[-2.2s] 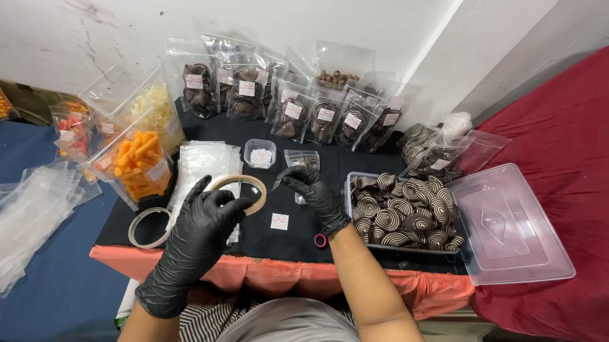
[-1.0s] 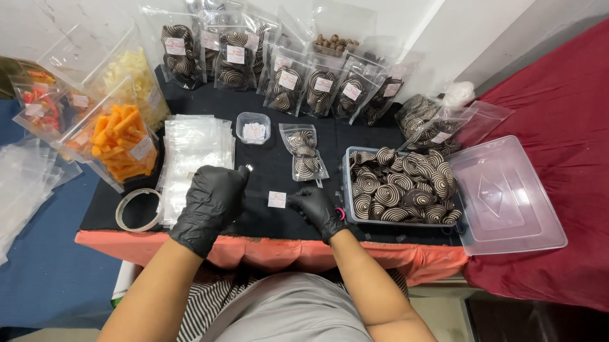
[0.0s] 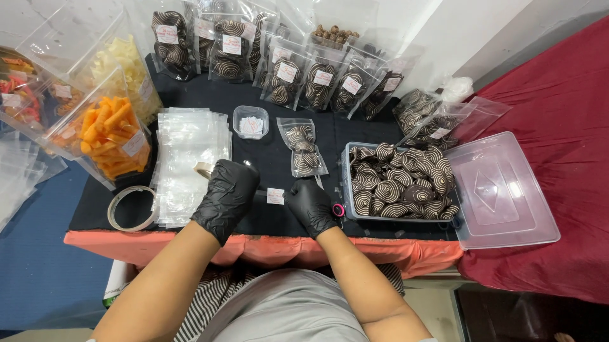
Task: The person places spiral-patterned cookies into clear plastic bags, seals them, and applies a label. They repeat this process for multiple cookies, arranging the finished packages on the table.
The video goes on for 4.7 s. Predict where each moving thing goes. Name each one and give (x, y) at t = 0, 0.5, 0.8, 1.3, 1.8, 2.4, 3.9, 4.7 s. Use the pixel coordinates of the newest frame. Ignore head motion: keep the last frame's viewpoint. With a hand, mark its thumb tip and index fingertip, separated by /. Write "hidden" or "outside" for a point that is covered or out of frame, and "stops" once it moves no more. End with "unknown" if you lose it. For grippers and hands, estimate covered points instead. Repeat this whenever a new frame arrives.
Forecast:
pink-handled scissors: (329, 199) (329, 199) (329, 199) (329, 199) (325, 213) (283, 221) (275, 214) (274, 215)
right hand: (286, 193)/(292, 198) (291, 196)/(291, 192) (283, 203)/(275, 194) (294, 205)/(292, 191) (327, 218)/(328, 200) (277, 220)/(271, 238) (265, 218)/(267, 228) (263, 220)/(265, 234)

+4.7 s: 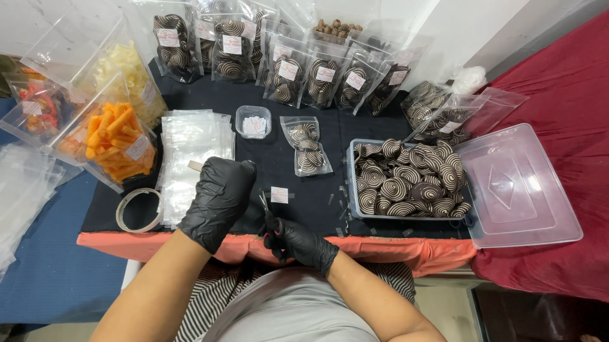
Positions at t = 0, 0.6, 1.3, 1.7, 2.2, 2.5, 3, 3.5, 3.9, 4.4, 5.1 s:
brown-cored clear tape roll: (198, 167) (202, 155) (234, 203) (229, 221) (230, 228) (230, 228) (213, 204) (202, 178) (188, 178) stops
pink-handled scissors: (269, 217) (309, 203) (335, 209) stops
left hand: (247, 179)/(250, 164) (228, 166)/(246, 145) (252, 228)/(251, 203) (234, 247)/(224, 225) (236, 253)/(229, 230) (232, 252)/(228, 230) (236, 219)/(235, 195) (214, 188)/(207, 171) (210, 190)/(206, 173) (207, 197)/(210, 180) (245, 222)/(249, 207)
right hand: (264, 220)/(267, 234) (304, 220)/(321, 198) (277, 200)/(269, 171) (275, 208)/(259, 186) (273, 210)/(261, 198) (267, 215)/(262, 203) (267, 194)/(261, 194) (261, 154)/(260, 154) (265, 158)/(267, 160) (273, 158)/(272, 158) (280, 197)/(276, 185)

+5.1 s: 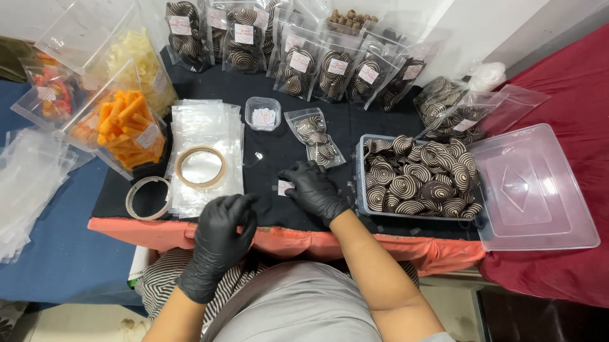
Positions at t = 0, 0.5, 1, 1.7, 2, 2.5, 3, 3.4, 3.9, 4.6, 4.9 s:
small white paper label: (285, 188) (287, 192) (361, 193) (373, 189) (347, 185) (349, 184) (347, 190) (347, 193) (349, 195) (340, 190) (341, 192)
clear bag of spiral cookies: (315, 140) (315, 140) (316, 139) (323, 159) (330, 199) (334, 204) (340, 207) (342, 209) (344, 209) (339, 192) (339, 193)
left hand: (251, 214)/(256, 198) (271, 221)/(275, 203) (312, 149)/(297, 147) (313, 151)/(312, 142) (322, 189)/(327, 169) (338, 197)/(333, 169) (345, 201)/(336, 167) (354, 202)/(346, 174) (357, 200)/(344, 172) (350, 195)/(334, 165) (350, 196)/(337, 169)
right hand: (287, 190)/(283, 177) (288, 188)/(289, 185) (373, 190)/(374, 183) (386, 183)/(385, 175) (352, 179)/(352, 168) (351, 178)/(351, 168) (347, 183)/(350, 171) (351, 183)/(352, 177) (356, 185)/(358, 179) (358, 187)/(369, 171) (348, 191)/(358, 175)

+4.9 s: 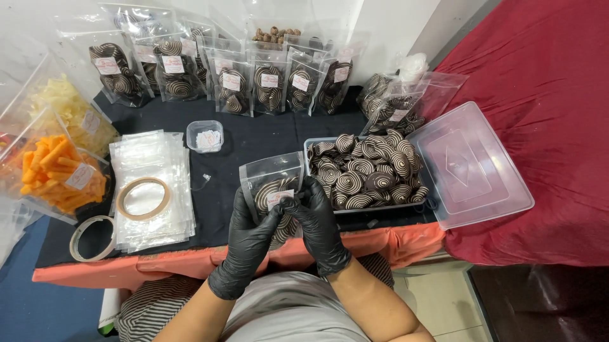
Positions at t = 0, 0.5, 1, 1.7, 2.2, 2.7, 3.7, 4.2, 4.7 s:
right hand: (280, 197)/(291, 181) (292, 186)/(294, 187) (273, 200)/(294, 171) (296, 200)/(301, 175) (292, 191)/(294, 191) (294, 189)/(295, 190) (292, 196)/(294, 191) stops

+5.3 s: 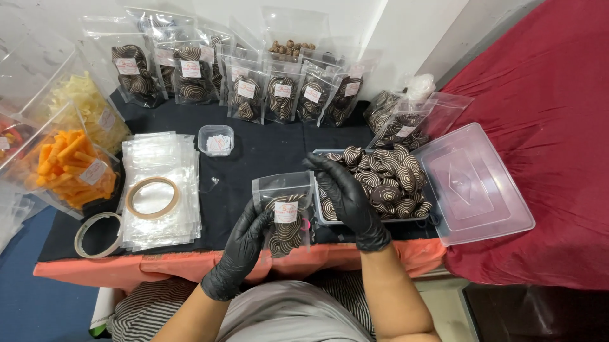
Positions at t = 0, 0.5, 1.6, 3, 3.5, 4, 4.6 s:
small white paper label: (285, 212) (309, 133) (313, 103) stops
clear bag of spiral cookies: (284, 214) (305, 132) (311, 105) stops
empty clear zip bag: hidden hidden hidden hidden hidden (174, 168) (200, 132)
left hand: (265, 211)/(264, 192) (253, 197)/(247, 178) (259, 197)/(252, 178) (257, 199)/(261, 186) (198, 227)/(201, 212) (161, 214)/(165, 201) (164, 215)/(170, 203)
right hand: (317, 177)/(306, 160) (321, 114)/(320, 108) (323, 84)/(324, 75) (180, 164)/(175, 147) (180, 167)/(176, 149) (177, 160)/(178, 153) (215, 124)/(216, 119)

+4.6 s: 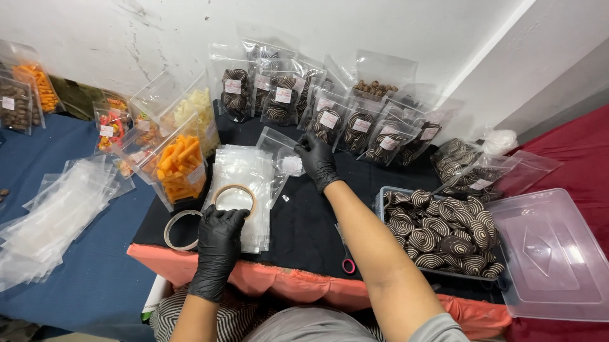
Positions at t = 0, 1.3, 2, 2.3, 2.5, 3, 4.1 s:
empty clear zip bag: (282, 152) (339, 188) (354, 246) (360, 252) (366, 254) (361, 255) (370, 272)
left hand: (241, 223)/(248, 213) (290, 212)/(277, 183) (356, 228)/(353, 216) (360, 235)/(360, 226) (364, 240)/(362, 228) (369, 242)/(361, 225) (371, 236)/(372, 237)
right hand: (296, 147)/(298, 143) (377, 170)/(382, 163) (377, 224)/(375, 226) (378, 234)/(378, 237) (380, 248)/(380, 242) (371, 243)/(371, 237) (388, 245)/(392, 242)

